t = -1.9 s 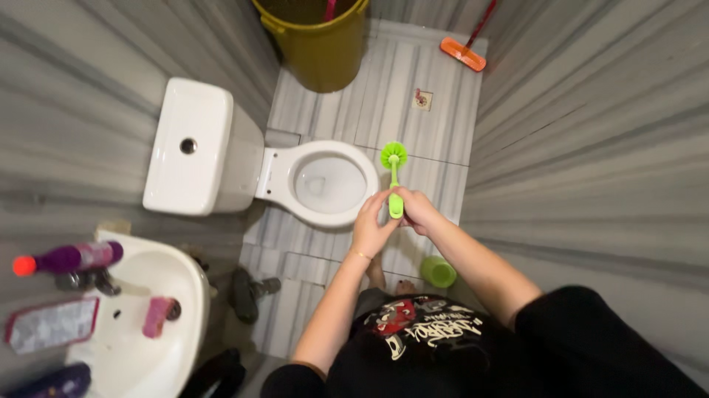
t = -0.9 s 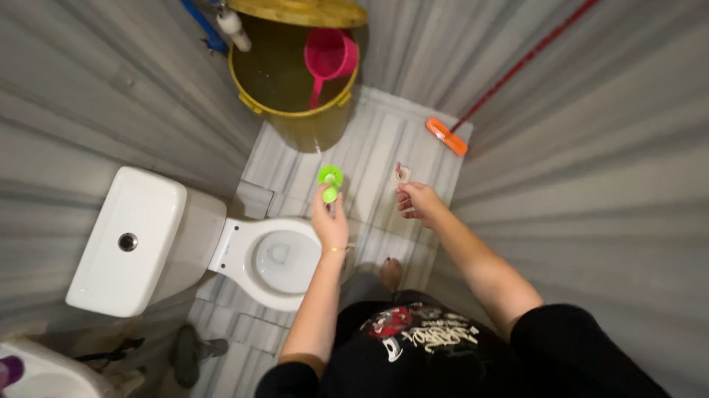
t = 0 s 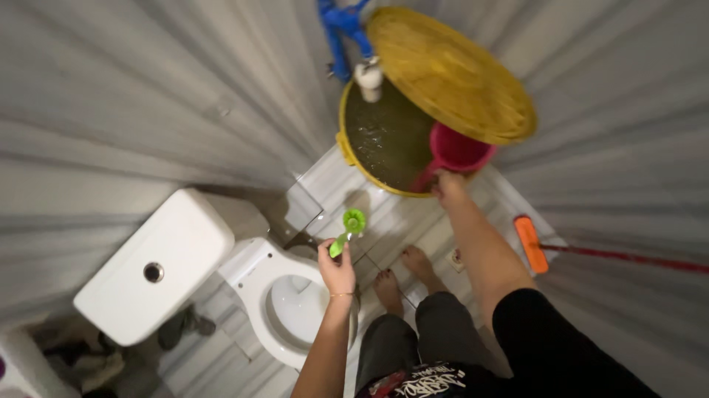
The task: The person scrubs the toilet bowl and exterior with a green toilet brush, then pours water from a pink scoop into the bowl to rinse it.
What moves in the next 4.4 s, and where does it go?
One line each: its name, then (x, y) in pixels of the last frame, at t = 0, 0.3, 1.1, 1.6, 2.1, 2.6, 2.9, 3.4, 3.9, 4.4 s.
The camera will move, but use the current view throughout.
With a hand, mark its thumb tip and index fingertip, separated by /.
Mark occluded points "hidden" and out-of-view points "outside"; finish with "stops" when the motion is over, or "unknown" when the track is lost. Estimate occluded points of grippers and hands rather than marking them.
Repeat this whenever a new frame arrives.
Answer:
green toilet brush: (347, 234) (334, 242) (308, 253) (258, 305) (247, 323) (253, 331) (284, 339) (319, 343) (309, 334) (276, 316)
pink water scoop: (458, 150) (460, 149) (399, 141) (276, 192) (222, 226) (269, 235) (303, 239) (334, 283) (255, 352) (219, 302)
left hand: (346, 245)/(336, 242) (330, 254)/(320, 253) (305, 267)/(296, 269) (259, 316)/(251, 322) (247, 330)/(240, 337) (255, 331)/(249, 339) (286, 340)/(280, 349) (320, 345)/(316, 353) (305, 332)/(297, 335) (279, 321)/(271, 328)
right hand: (435, 167)/(435, 168) (427, 151)/(431, 152) (408, 159)/(417, 170) (300, 212)/(305, 216) (246, 250)/(254, 250) (294, 254)/(303, 249) (330, 252)/(340, 245) (363, 288)/(364, 273) (300, 347)/(298, 335) (271, 294)/(259, 292)

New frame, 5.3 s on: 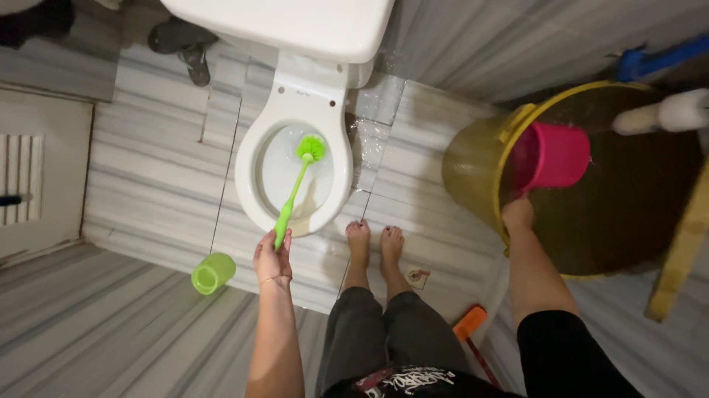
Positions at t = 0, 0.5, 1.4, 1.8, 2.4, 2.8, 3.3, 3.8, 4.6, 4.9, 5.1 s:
green toilet brush: (296, 190) (289, 196) (268, 214) (263, 216) (260, 217) (265, 213) (286, 207) (283, 212) (282, 220) (270, 231) (262, 234)
pink water scoop: (548, 158) (538, 154) (419, 181) (369, 142) (344, 88) (377, 98) (567, 172) (532, 163) (526, 196) (436, 192) (380, 184)
left hand: (270, 233)/(272, 233) (268, 245)/(270, 242) (257, 253)/(258, 252) (259, 249)/(259, 251) (262, 249)/(260, 250) (268, 250)/(269, 249) (284, 246)/(289, 241) (286, 244)/(289, 240) (301, 254)/(302, 244) (284, 263)/(286, 255) (278, 266)/(279, 259)
right hand: (506, 197)/(525, 183) (515, 171)/(515, 177) (420, 230)/(422, 241) (371, 202)/(380, 203) (342, 163)/(355, 163) (392, 168)/(392, 161) (528, 211)/(542, 209) (506, 198)/(515, 199) (520, 231)/(508, 246) (437, 243)/(435, 249) (389, 237)/(391, 244)

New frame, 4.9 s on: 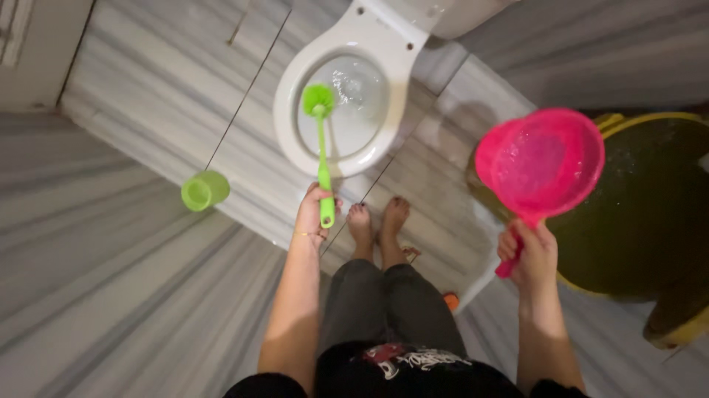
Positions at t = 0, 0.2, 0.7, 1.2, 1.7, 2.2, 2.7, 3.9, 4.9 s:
green toilet brush: (322, 155) (316, 155) (321, 152) (321, 148) (323, 146) (328, 153) (344, 146) (429, 163) (266, 174)
pink water scoop: (542, 168) (501, 136) (516, 67) outside (513, 1) (626, 197) (586, 195) (589, 234) (424, 151)
left hand: (327, 194)/(329, 187) (322, 194)/(323, 188) (334, 184)/(334, 181) (340, 173)/(340, 172) (342, 177)/(340, 176) (343, 185)/(338, 181) (350, 185)/(346, 184) (407, 218)/(407, 203) (277, 214)/(273, 212)
right hand: (520, 221)/(515, 227) (483, 197)/(483, 205) (484, 144)/(488, 149) (555, 86)/(578, 74) (499, 99)/(510, 87) (566, 225)/(590, 220) (545, 217)/(551, 221) (562, 279)/(554, 278) (428, 216)/(425, 216)

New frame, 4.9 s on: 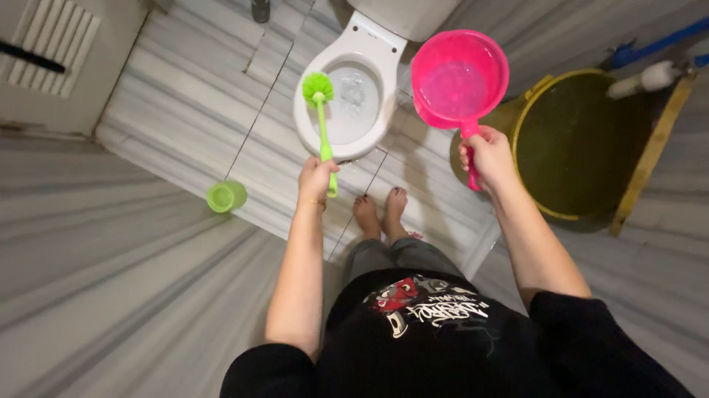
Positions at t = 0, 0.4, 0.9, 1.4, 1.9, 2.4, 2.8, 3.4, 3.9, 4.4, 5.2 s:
green toilet brush: (323, 133) (326, 131) (330, 115) (332, 116) (345, 112) (336, 113) (340, 112) (337, 111) (330, 117) (335, 120) (346, 122)
pink water scoop: (460, 85) (481, 63) outside outside (613, 113) (591, 131) (571, 129) (591, 131) (556, 119) (488, 68) outside
left hand: (335, 167)/(329, 167) (339, 157)/(334, 160) (341, 138)/(336, 142) (344, 139)/(338, 142) (351, 151)/(344, 150) (353, 157)/(344, 151) (357, 156)/(349, 149) (355, 153)/(347, 147) (353, 158)/(343, 153) (356, 156)/(346, 151) (369, 154)/(359, 151)
right hand: (467, 140)/(465, 139) (475, 111)/(485, 112) (498, 63)/(510, 51) (496, 62)/(508, 28) (557, 147)/(573, 144) (554, 160)/(563, 161) (543, 153)/(551, 148) (580, 154)/(567, 167) (546, 157)/(534, 173) (479, 117)/(478, 126) (548, 8)/(560, 4)

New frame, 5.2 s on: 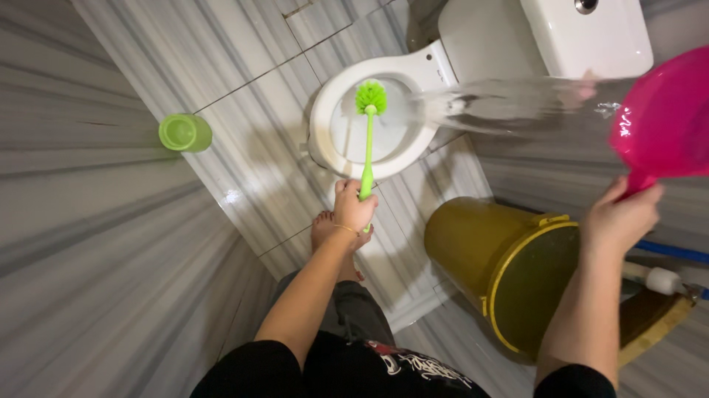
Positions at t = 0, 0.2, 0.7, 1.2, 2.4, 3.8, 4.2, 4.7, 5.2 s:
green toilet brush: (369, 153) (369, 151) (369, 158) (365, 157) (369, 154) (357, 170) (368, 169) (368, 163) (362, 163)
pink water scoop: (667, 117) (684, 113) (650, 189) (559, 293) (547, 280) (674, 199) outside outside (587, 281)
left hand: (374, 198)/(363, 188) (374, 198)/(363, 187) (370, 202)/(360, 194) (363, 206)/(354, 196) (363, 206)/(355, 195) (361, 204)/(346, 198) (374, 204)/(359, 193) (373, 200)/(358, 189) (353, 207)/(343, 201)
right hand: (623, 184)/(634, 188) (656, 176)/(675, 170) (591, 229)/(611, 228) (518, 296)/(527, 303) (534, 300)/(519, 301) (615, 260)/(627, 265) outside (707, 226)/outside (551, 287)/(553, 287)

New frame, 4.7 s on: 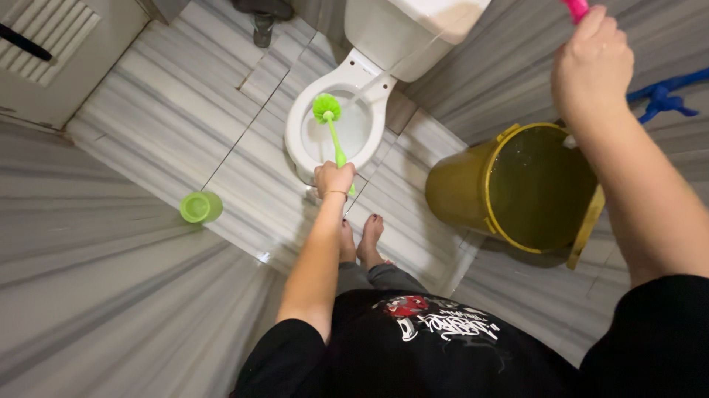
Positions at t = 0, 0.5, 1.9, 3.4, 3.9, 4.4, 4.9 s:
green toilet brush: (336, 143) (334, 149) (322, 132) (97, 99) (88, 140) (122, 131) (142, 134)
pink water scoop: (576, 9) (568, 154) (530, 186) outside outside outside (140, 44)
left hand: (352, 168)/(339, 168) (344, 185)/(335, 184) (339, 169)/(329, 169) (138, 114)/(140, 125) (132, 145)/(134, 155) (155, 143)/(158, 153) (175, 145)/(176, 156)
right hand: (585, 48)/(599, 24) (541, 174)/(543, 174) (518, 220)/(510, 226) outside outside outside (205, 58)/(194, 44)

